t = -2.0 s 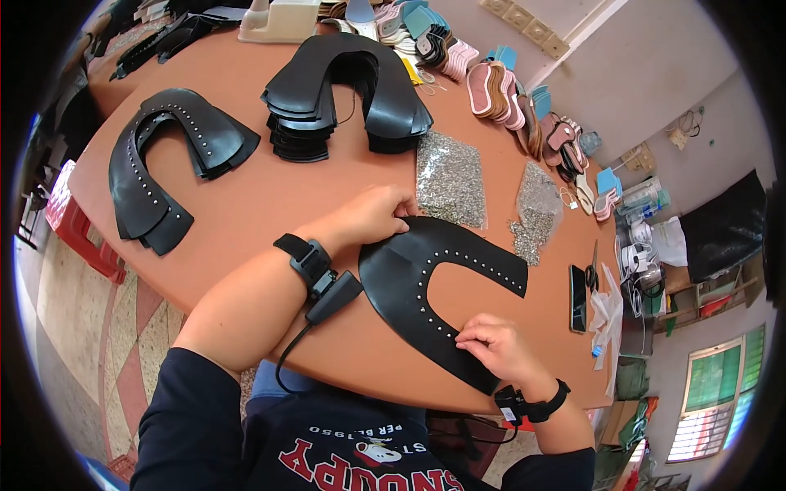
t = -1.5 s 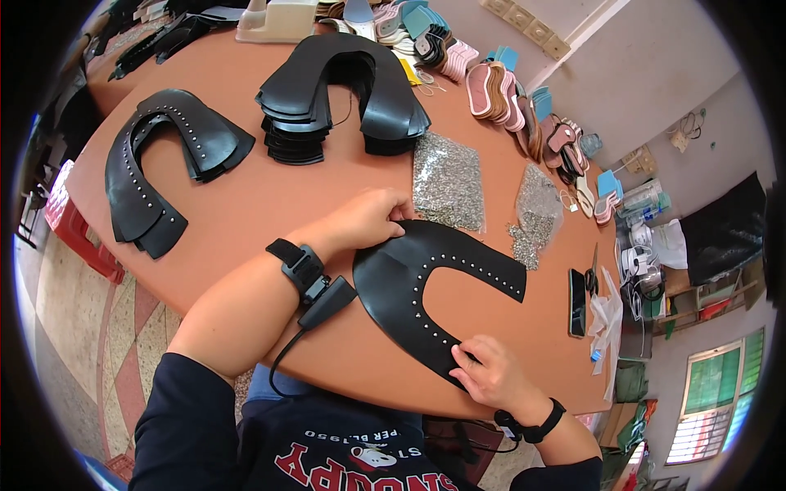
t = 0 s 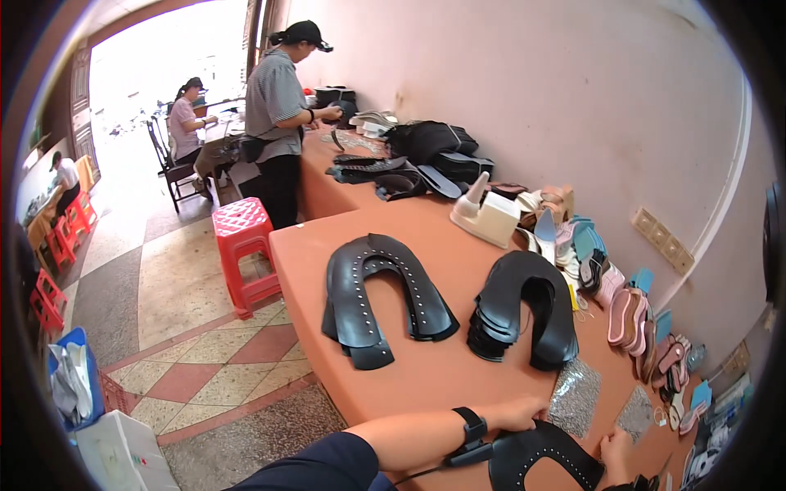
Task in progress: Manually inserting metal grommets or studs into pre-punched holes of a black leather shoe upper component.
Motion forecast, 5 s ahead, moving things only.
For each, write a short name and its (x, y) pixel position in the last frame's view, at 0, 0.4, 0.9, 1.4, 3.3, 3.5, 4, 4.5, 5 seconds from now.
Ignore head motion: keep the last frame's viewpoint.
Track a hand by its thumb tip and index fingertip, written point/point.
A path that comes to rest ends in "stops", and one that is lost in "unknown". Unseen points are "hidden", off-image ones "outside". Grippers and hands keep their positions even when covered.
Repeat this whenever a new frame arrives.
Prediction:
right hand: (606, 438)/(608, 436) (602, 458)/(604, 455) outside outside outside (574, 490)/(574, 487) (600, 445)/(601, 446) outside outside

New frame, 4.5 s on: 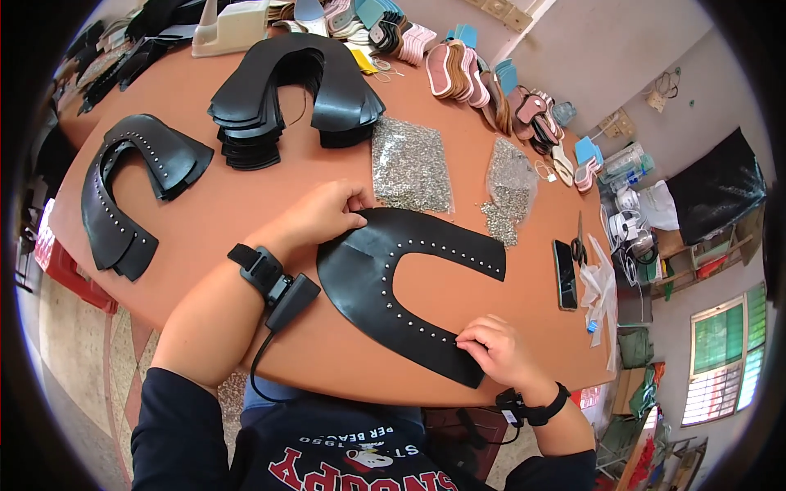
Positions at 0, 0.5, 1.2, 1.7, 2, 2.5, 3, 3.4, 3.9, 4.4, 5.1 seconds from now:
right hand: (464, 346)/(465, 342) (460, 346)/(463, 344) (487, 225)/(488, 221) (480, 257)/(479, 253) (470, 351)/(467, 346) (465, 349)/(471, 342) (467, 349)/(471, 340) (491, 231)/(494, 229) (491, 263)/(491, 262) (479, 353)/(475, 353) (476, 355)/(480, 353)

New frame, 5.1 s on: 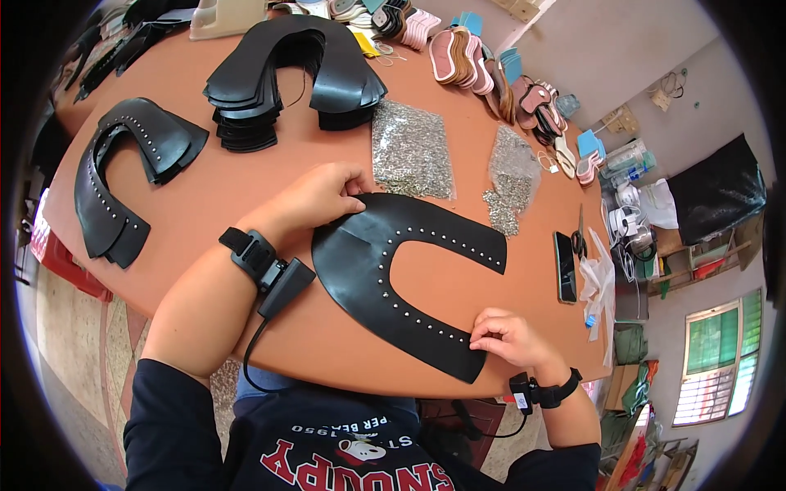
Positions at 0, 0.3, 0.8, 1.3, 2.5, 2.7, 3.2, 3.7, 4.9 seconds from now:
studded black leather shoe upper: (354, 243) (352, 243) (355, 243) (358, 247) (355, 242) (355, 242) (353, 242) (358, 245) (379, 241)
left hand: (361, 208)/(363, 194) (361, 211)/(362, 196) (360, 211)/(362, 196) (362, 213)/(367, 197) (358, 209)/(358, 195) (359, 210)/(359, 196) (359, 210)/(360, 196) (348, 218)/(345, 197) (350, 234)/(367, 208)
right hand: (474, 346)/(478, 343) (473, 345)/(479, 341) (500, 256)/(498, 258) (492, 211)/(493, 209) (483, 349)/(481, 347) (484, 349)/(483, 346) (477, 349)/(486, 344) (476, 349)/(489, 339) (475, 255)/(479, 225)

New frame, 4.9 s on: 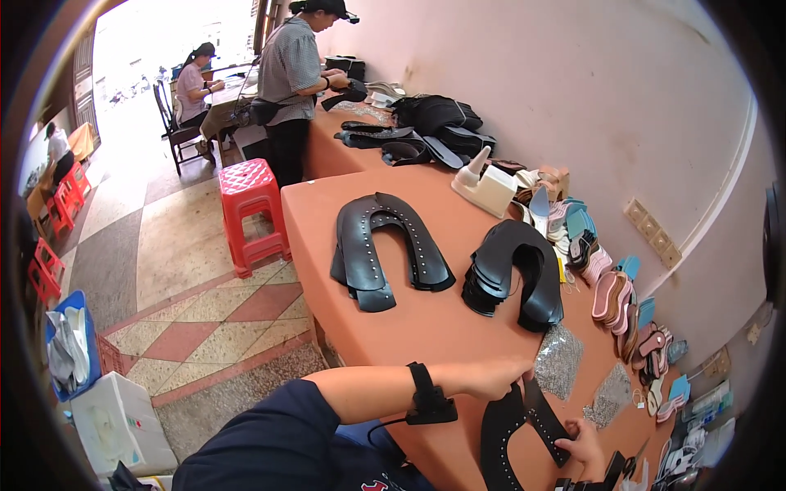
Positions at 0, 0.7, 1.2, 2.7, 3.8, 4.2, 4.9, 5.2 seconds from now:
studded black leather shoe upper: (511, 405) (523, 364) (420, 240) (380, 210) stops
left hand: (508, 390)/(526, 381) (487, 371)/(506, 358) (385, 261)/(391, 240) (389, 298)/(399, 293) (379, 310)/(387, 290) (366, 296)/(374, 282) (412, 351)/(414, 330) (411, 351)/(413, 329)
right hand: (557, 445)/(571, 427) (584, 423)/(593, 412) (515, 320)/(506, 309) (447, 266)/(455, 256) (438, 286)/(444, 273) (434, 278)/(439, 269) (476, 266)/(491, 268) (484, 258)/(488, 266)

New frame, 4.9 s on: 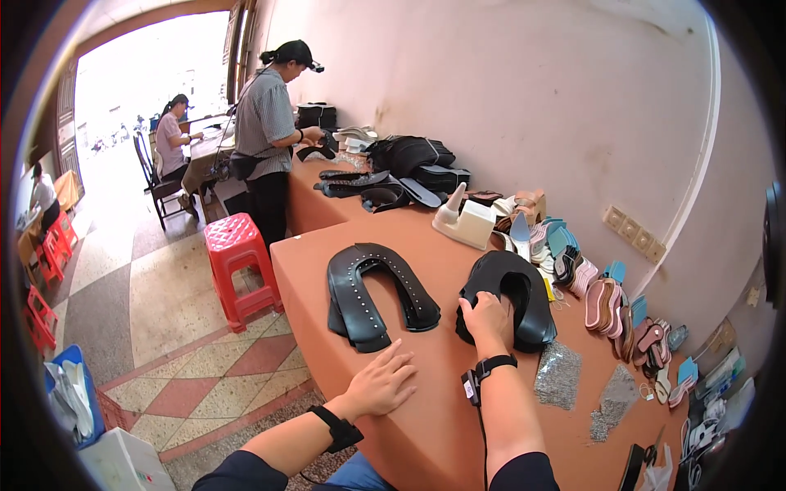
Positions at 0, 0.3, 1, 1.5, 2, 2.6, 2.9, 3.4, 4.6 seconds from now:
plain black leather shoe upper: (506, 263) (510, 262) (565, 268) (545, 318) (509, 410) (522, 418) (493, 416) (468, 423) (453, 449)
left hand: (414, 389)/(413, 370) (413, 389)/(412, 369) (414, 389)/(414, 368) (409, 387)/(410, 365) (491, 438)/(500, 393) (514, 435)/(516, 403) (467, 427)/(479, 397) (482, 408)/(495, 378) (537, 426)/(547, 406)
right hand: (463, 300)/(478, 300) (470, 291)/(475, 298) (585, 291)/(583, 292) (669, 301)/(659, 304) (621, 423)/(615, 428) (610, 439)/(605, 438) (536, 481)/(542, 464) (561, 455)/(564, 447) (581, 420)/(582, 421)

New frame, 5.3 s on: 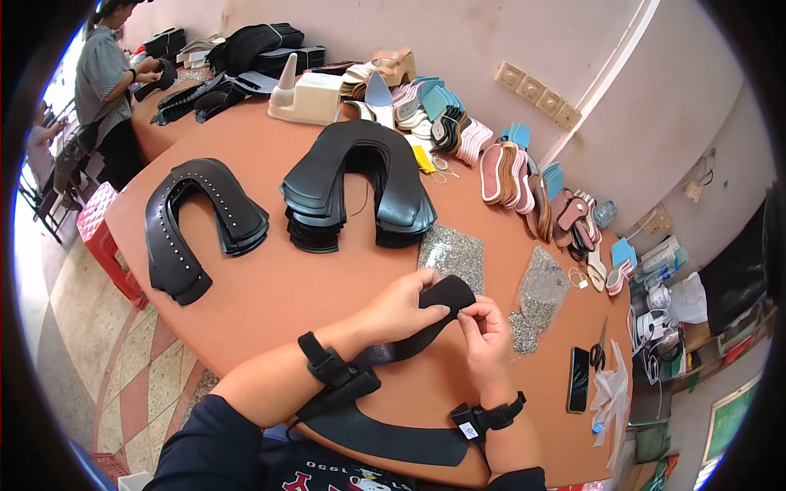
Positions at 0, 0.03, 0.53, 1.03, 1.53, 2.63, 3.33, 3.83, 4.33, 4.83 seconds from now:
left hand: (446, 310)/(445, 293) (446, 309)/(446, 292) (447, 315)/(452, 299) (438, 301)/(439, 288) (436, 289)/(431, 272) (447, 307)/(446, 291) (424, 304)/(439, 288) (429, 308)/(446, 286) (429, 315)/(449, 293) (413, 311)/(427, 278)
right hand: (460, 316)/(462, 313) (460, 315)/(463, 313) (459, 316)/(466, 312) (460, 306)/(470, 298) (451, 323)/(454, 320) (452, 305)/(474, 296) (432, 340)/(432, 337) (438, 316)/(440, 308) (435, 314)/(458, 305) (443, 318)/(447, 317)

